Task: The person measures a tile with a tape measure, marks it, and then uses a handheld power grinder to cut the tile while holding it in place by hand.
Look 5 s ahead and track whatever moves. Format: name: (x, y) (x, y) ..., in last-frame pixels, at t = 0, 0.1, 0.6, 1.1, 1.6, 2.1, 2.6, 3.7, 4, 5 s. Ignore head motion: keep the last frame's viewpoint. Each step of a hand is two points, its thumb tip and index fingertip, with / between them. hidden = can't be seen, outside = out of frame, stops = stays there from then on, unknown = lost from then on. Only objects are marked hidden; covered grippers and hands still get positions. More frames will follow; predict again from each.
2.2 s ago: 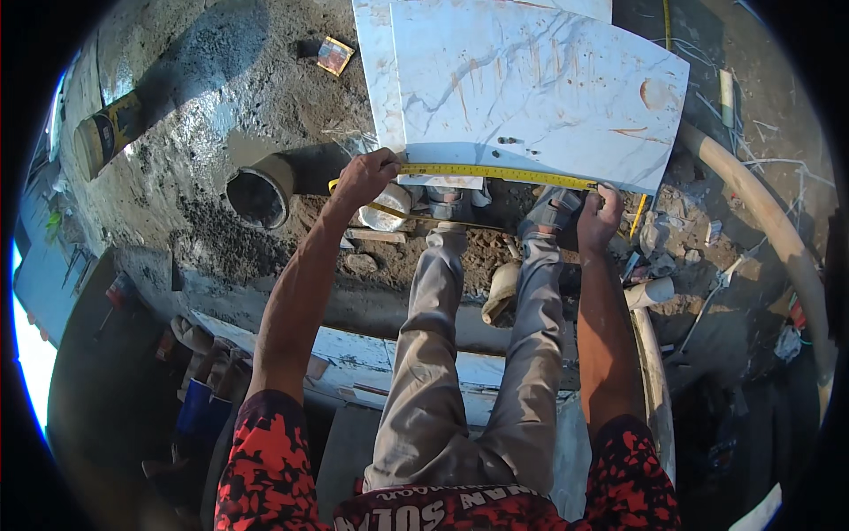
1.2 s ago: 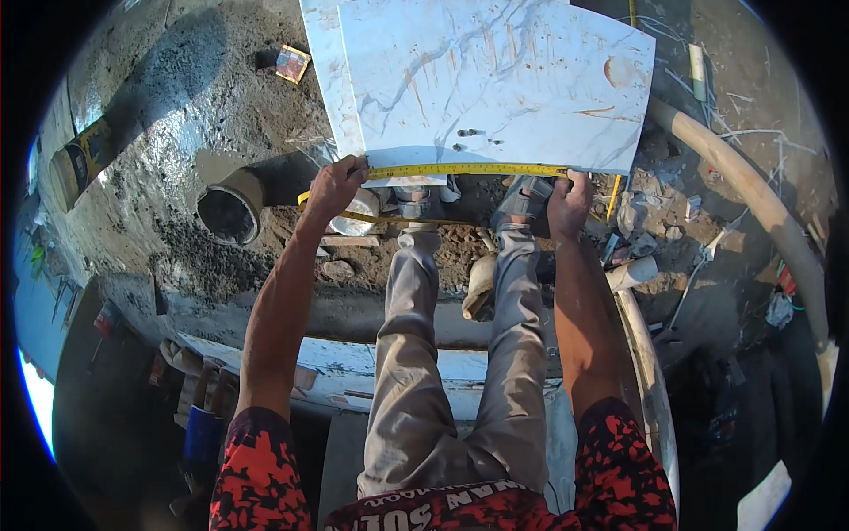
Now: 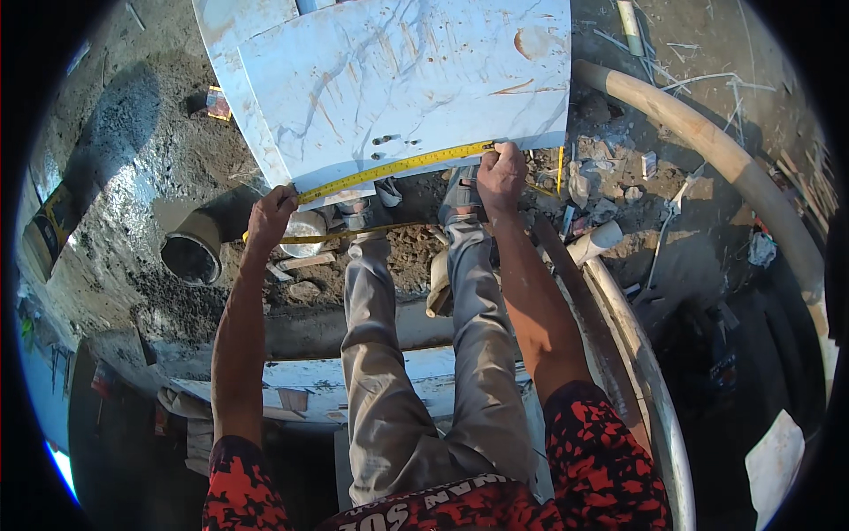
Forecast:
yellow tape measure: (348, 182) (351, 181) (347, 177) (409, 282) (572, 291) (603, 310) hidden (629, 138) stops
large white marble-pattern tile: (414, 74) (414, 74) (414, 74) (414, 74) (414, 74) (414, 74) (414, 74) (424, 77) (390, 90) (392, 52)
narrow stained white tile: (236, 69) (236, 69) (236, 69) (236, 69) (236, 69) (236, 69) (236, 69) (207, 109) (131, 170) (209, 263)
left hand: (295, 198)/(293, 196) (296, 199)/(295, 197) (298, 197)/(296, 195) (360, 291)/(360, 285) (474, 323)/(480, 306) (540, 303)/(537, 267) (257, 192)/(257, 190) (174, 165)/(194, 165) (114, 250)/(136, 259) (227, 366)/(251, 353)
right hand: (493, 154)/(499, 150) (494, 157)/(500, 152) (497, 147)/(500, 144) (489, 256)/(481, 250) (595, 220)/(588, 218) (654, 209)/(651, 206) (560, 154)/(567, 151) (568, 113)/(564, 121) (555, 118)/(541, 123) (442, 135)/(463, 130)

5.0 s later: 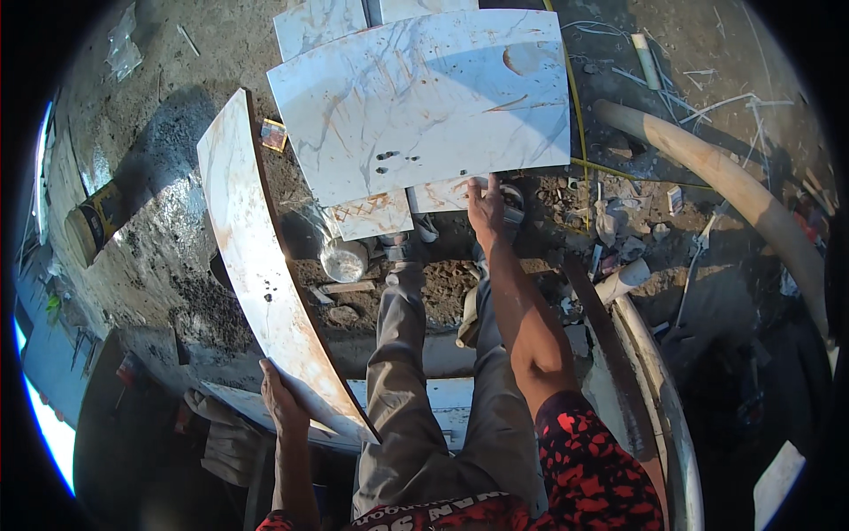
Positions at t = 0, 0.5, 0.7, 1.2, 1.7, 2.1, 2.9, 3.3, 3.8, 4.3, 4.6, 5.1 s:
narrow stained white tile: (260, 272) (272, 257) (275, 260) (264, 263) (338, 164) (497, 277) (573, 313) (556, 301) (564, 222) (465, 102) stops
left hand: (262, 365)/(285, 358) (279, 349)/(300, 346) (288, 356)/(313, 352) (287, 358)/(315, 356) (300, 267)/(325, 287) (345, 241)/(327, 257) (298, 142)/(303, 143) (297, 110)/(296, 114) (318, 118)/(301, 121) (393, 125)/(361, 85) (423, 132)/(416, 79) (416, 134)/(415, 80)
right hand: (469, 177)/(490, 171) (482, 167)/(498, 153) (471, 53)/(499, 9) (472, 48)/(469, 3) (477, 204)/(466, 187) (487, 234)/(489, 168) (601, 337)/(589, 343) (588, 326)/(580, 331) (597, 254)/(588, 257) (507, 129)/(497, 143) (492, 128)/(490, 135) (491, 202)/(500, 191)

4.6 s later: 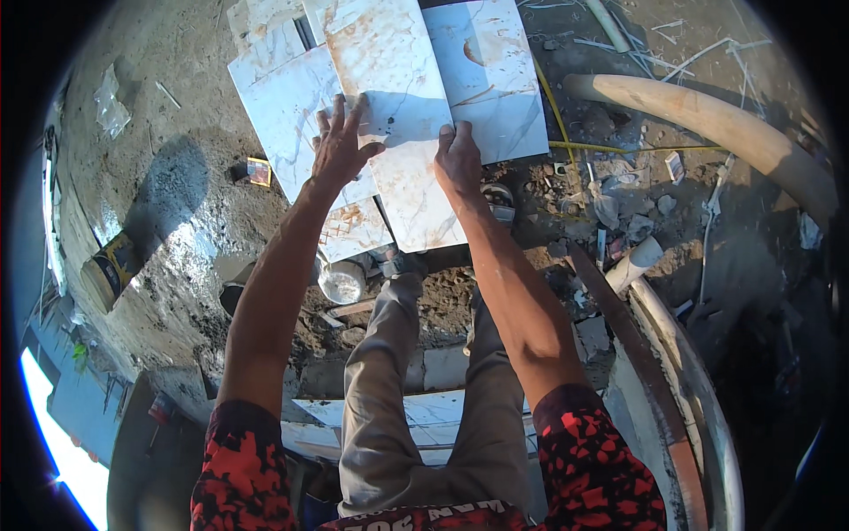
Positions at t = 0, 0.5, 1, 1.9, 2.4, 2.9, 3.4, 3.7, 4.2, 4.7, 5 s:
left hand: (381, 144)/(362, 95) (377, 148)/(363, 97) (373, 143)/(356, 95) (373, 144)/(356, 93) (372, 141)/(358, 92) (371, 142)/(355, 94) (361, 154)/(327, 106) (366, 349)/(357, 313) (273, 413)/(270, 386) (262, 399)/(262, 370) (248, 390)/(246, 362)
right hand: (447, 126)/(450, 133) (466, 202)/(476, 189) (458, 193)/(463, 174) (458, 188)/(461, 176) (459, 188)/(461, 176) (457, 187)/(459, 176) (476, 234)/(493, 210) (477, 396)/(485, 370) (481, 491)/(482, 460) (509, 466)/(505, 457) (507, 470)/(497, 454)

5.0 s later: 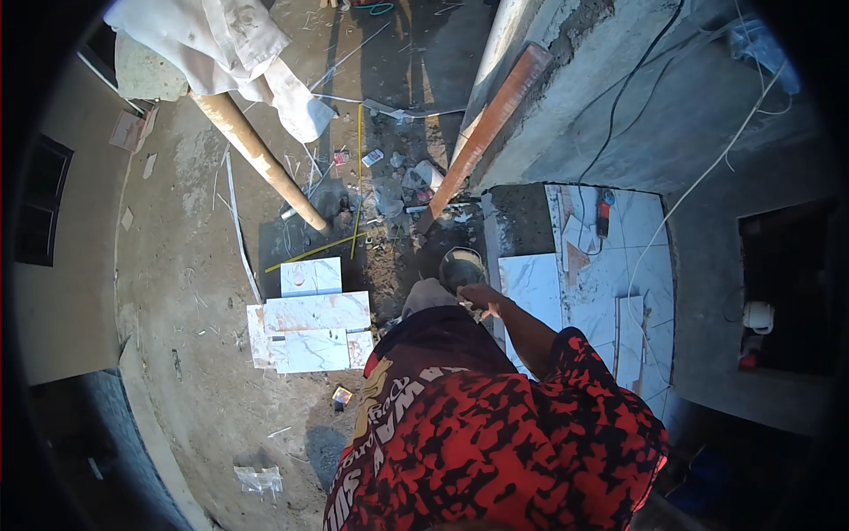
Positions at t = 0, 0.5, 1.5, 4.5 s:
red and black angle grinder: (604, 214) (604, 214) (604, 214) (504, 295)
left hand: (362, 405)/(358, 402) (355, 363)/(349, 357) (463, 140)/(464, 130) unknown
right hand: (459, 294)/(460, 298) (514, 244)/(511, 247) (503, 362)/(495, 364) (510, 313)/(495, 320)

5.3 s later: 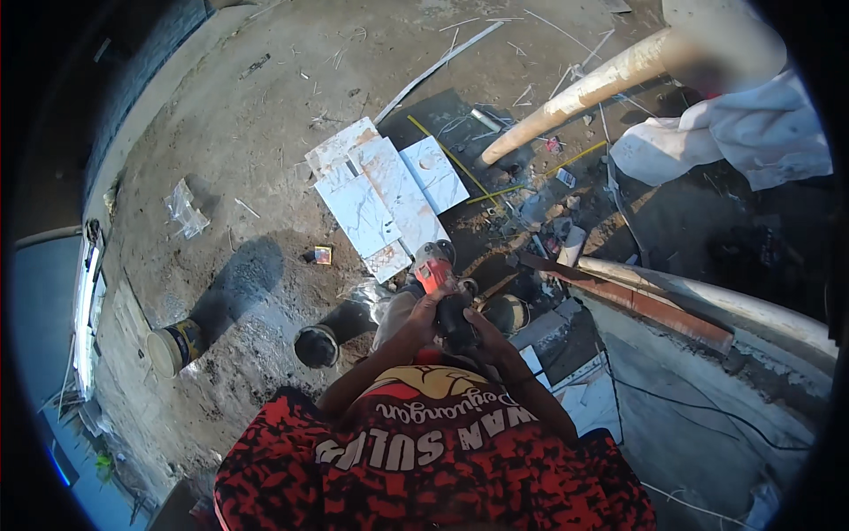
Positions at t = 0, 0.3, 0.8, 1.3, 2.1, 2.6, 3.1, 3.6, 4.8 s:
red and black angle grinder: (440, 285) (406, 258) (458, 234) (469, 232) (473, 239) (474, 249) (464, 219) (412, 167) (404, 161)
left hand: (449, 280)/(458, 291) (421, 269)/(426, 268) (463, 263)/(463, 258) (456, 233)/(474, 238) (460, 236)/(478, 244) (459, 244)/(478, 250) (425, 216)/(408, 199) (394, 220)/(383, 183) unknown
right hand: (471, 313)/(453, 318) (495, 363)/(486, 355) (466, 281)/(463, 252) (471, 258)/(469, 250) (472, 266)/(473, 259) (471, 275)/(474, 267) (465, 241)/(470, 231) (411, 193)/(418, 183) (397, 190)/(405, 180)

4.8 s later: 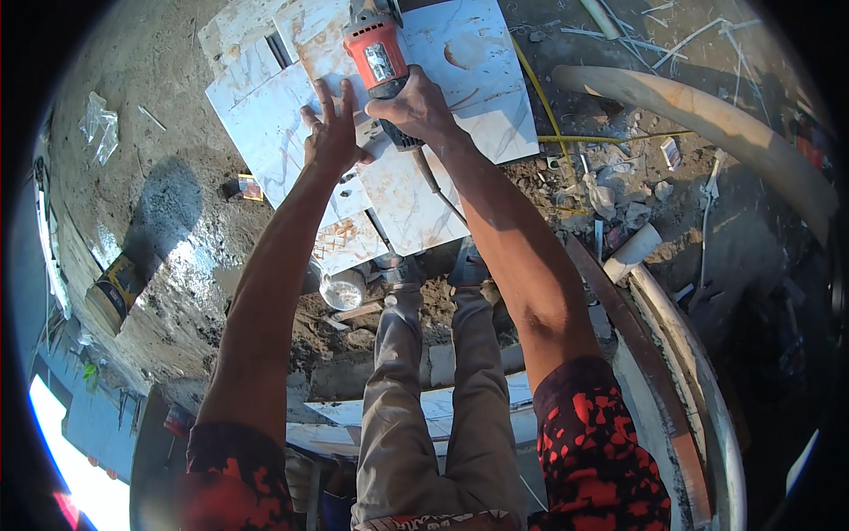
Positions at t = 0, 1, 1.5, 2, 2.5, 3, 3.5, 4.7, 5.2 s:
red and black angle grinder: (381, 64) (398, 92) (410, 116) (424, 142) (438, 170) (450, 204) (461, 229) (382, 64) (382, 64)
right hand: (372, 111)/(402, 80) (390, 139)/(417, 109) (402, 162)/(423, 135) (417, 190)/(433, 160) (429, 218)/(444, 185) (441, 245)/(455, 216) (451, 272)/(464, 241) (378, 112)/(405, 81) (377, 111)/(403, 82)

